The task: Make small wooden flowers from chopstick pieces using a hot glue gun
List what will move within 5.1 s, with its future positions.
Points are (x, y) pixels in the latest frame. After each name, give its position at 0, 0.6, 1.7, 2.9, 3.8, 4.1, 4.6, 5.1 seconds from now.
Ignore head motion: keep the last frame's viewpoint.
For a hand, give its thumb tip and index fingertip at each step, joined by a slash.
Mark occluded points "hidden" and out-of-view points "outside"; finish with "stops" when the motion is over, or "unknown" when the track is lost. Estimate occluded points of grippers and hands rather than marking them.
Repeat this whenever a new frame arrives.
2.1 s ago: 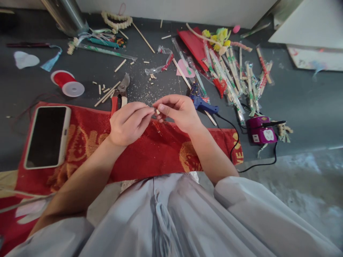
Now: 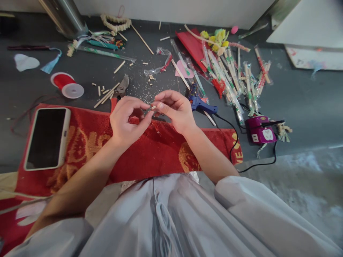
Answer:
right hand: (156, 104)/(155, 100) (152, 106)/(152, 102) (154, 109)/(158, 103) (154, 111)/(165, 110) (152, 108)/(154, 105) (160, 99)/(154, 99) (165, 97)/(164, 95) (165, 92)/(167, 101)

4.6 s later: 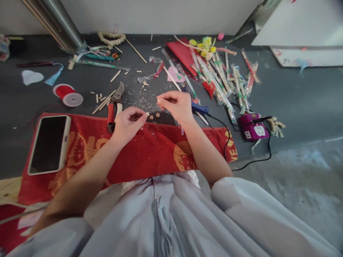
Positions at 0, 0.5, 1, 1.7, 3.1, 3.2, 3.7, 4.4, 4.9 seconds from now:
right hand: (157, 100)/(156, 99) (156, 97)/(160, 104) (149, 110)/(152, 109) (146, 113)/(146, 114) (146, 113)/(143, 112) (145, 114)/(144, 114) (149, 113)/(150, 118) (146, 114)/(148, 115) (151, 114)/(152, 118)

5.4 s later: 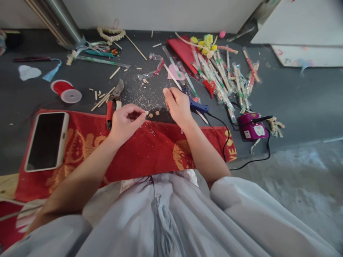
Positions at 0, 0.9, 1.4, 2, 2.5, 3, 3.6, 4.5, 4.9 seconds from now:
left hand: (145, 115)/(144, 116) (140, 115)/(144, 110) (137, 109)/(141, 111) (141, 112)/(142, 115) (144, 114)/(144, 117) (144, 115)/(143, 114) (145, 112)/(144, 113) stops
right hand: (163, 88)/(168, 101) (141, 115)/(145, 114) (144, 112)/(145, 112) (146, 111)/(146, 111) (146, 111)/(145, 111) (146, 109)/(146, 108) (148, 110)/(144, 110) (147, 110)/(147, 112) (149, 110)/(146, 112)

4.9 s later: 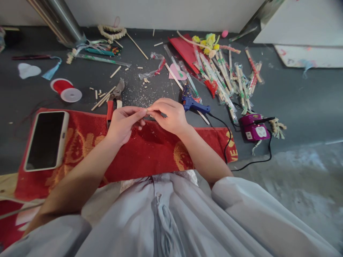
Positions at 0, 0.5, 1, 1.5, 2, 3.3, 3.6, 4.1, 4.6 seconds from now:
blue hot glue gun: (191, 104) (191, 104) (190, 103) (189, 102) hidden (166, 90) stops
small wooden flower of chopstick pieces: (147, 111) (147, 111) (140, 109) (141, 111) (140, 110) (132, 101) stops
left hand: (148, 111)/(145, 112) (148, 111)/(144, 114) (137, 107)/(137, 109) (140, 108)/(140, 110) (140, 108)/(139, 109) (135, 101)/(133, 103) stops
right hand: (150, 110)/(147, 112) (147, 112)/(147, 115) (179, 94)/(177, 95) (193, 108)/(192, 100) unknown

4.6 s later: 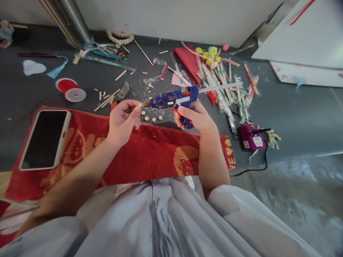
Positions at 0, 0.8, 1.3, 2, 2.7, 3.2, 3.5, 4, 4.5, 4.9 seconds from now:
blue hot glue gun: (175, 99) (176, 98) (189, 89) (182, 100) (188, 107) stops
small wooden flower of chopstick pieces: (140, 106) (140, 106) (139, 103) (141, 106) (148, 111) (148, 111) (146, 110) (148, 111) stops
short cut chopstick piece: hidden hidden hidden hidden hidden (148, 85) (154, 92) (156, 107) (151, 110) (150, 112)
left hand: (142, 108)/(140, 106) (143, 107)/(139, 107) (141, 103)/(138, 104) (142, 108)/(140, 107) (146, 113)/(147, 113) (146, 113)/(147, 113) (146, 111)/(146, 112) (150, 110)/(146, 114) (152, 110)/(146, 116) (153, 112)/(147, 116)
right hand: (176, 107)/(179, 122) (177, 106)/(178, 120) (181, 99)/(183, 100) (191, 102)/(188, 94) (150, 90)/(149, 92) (151, 90)/(151, 92) (151, 92)/(154, 94) (153, 108)/(156, 108) (150, 110)/(153, 113) (149, 110)/(152, 113)

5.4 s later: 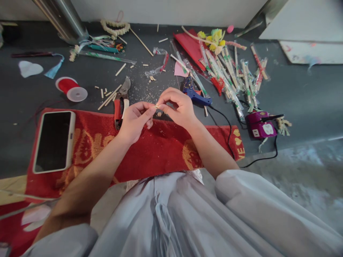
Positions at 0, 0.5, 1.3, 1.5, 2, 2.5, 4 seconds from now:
left hand: (160, 106)/(153, 112) (160, 106)/(152, 112) (154, 111)/(156, 109) (154, 111)/(157, 109) (154, 112)/(157, 110) (157, 108)/(153, 108) (160, 109)/(152, 112)

